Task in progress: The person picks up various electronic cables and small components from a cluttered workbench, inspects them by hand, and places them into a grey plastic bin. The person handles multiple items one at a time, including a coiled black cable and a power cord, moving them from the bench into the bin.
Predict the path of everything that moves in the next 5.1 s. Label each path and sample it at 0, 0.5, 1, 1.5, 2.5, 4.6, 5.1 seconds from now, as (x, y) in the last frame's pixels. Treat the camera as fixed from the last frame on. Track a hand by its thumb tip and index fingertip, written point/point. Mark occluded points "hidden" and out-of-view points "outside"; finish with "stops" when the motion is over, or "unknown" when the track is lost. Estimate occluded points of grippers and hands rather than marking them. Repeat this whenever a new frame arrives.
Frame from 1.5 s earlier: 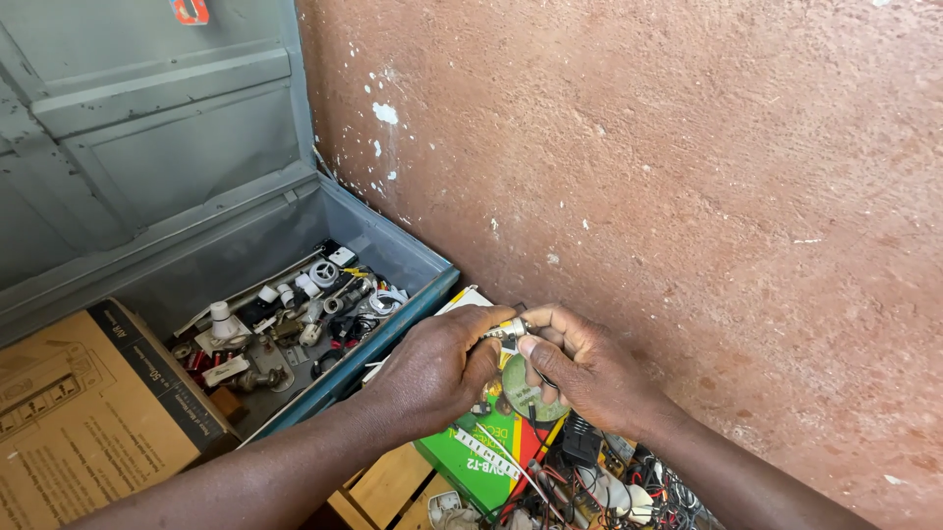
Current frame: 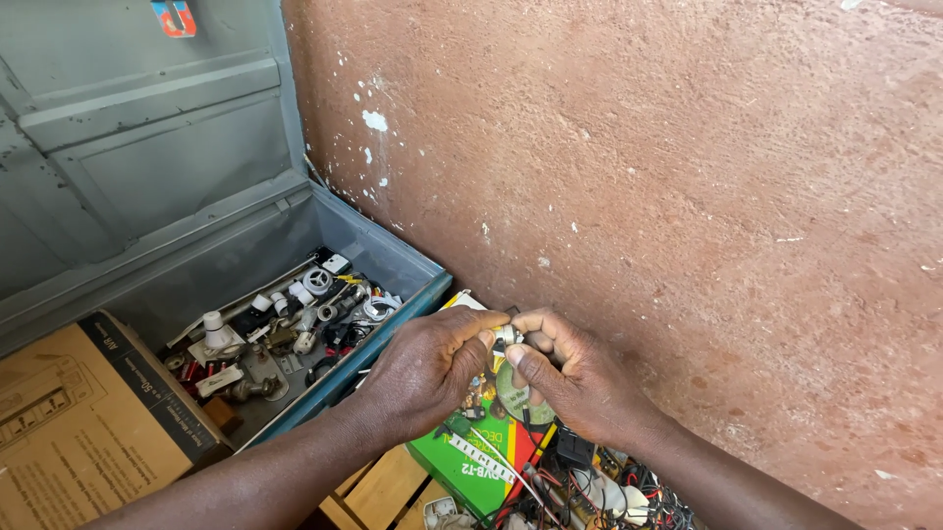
small silver cylindrical metal component: (504, 334) (499, 339) (480, 356) (477, 349) (487, 343) hidden hidden
left hand: (487, 340)/(507, 316) (497, 337)/(504, 321) (481, 329)/(482, 358) (479, 326)/(481, 359) (476, 330)/(500, 348) (266, 419)/(257, 420) (271, 437)/(267, 426)

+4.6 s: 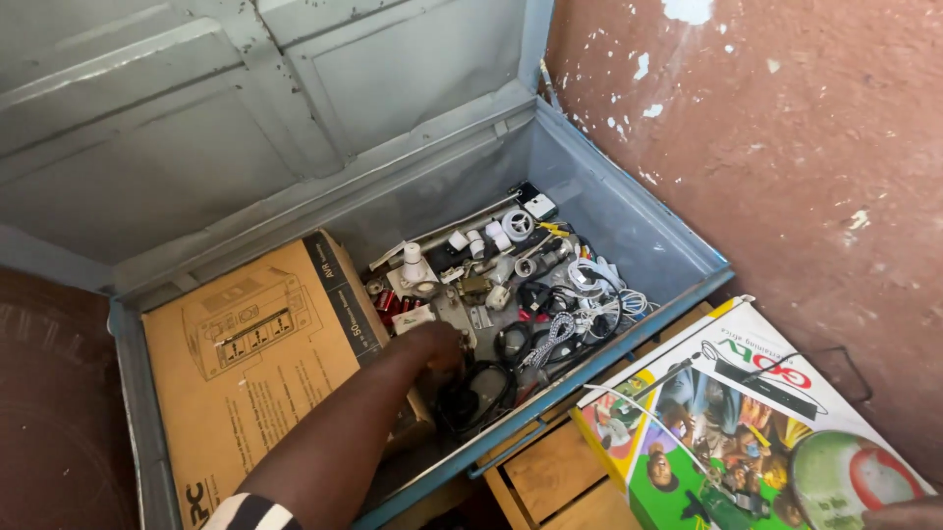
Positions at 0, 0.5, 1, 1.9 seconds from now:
left hand: (448, 364)/(439, 360) (454, 390)/(449, 374) (722, 385)/(689, 374) outside

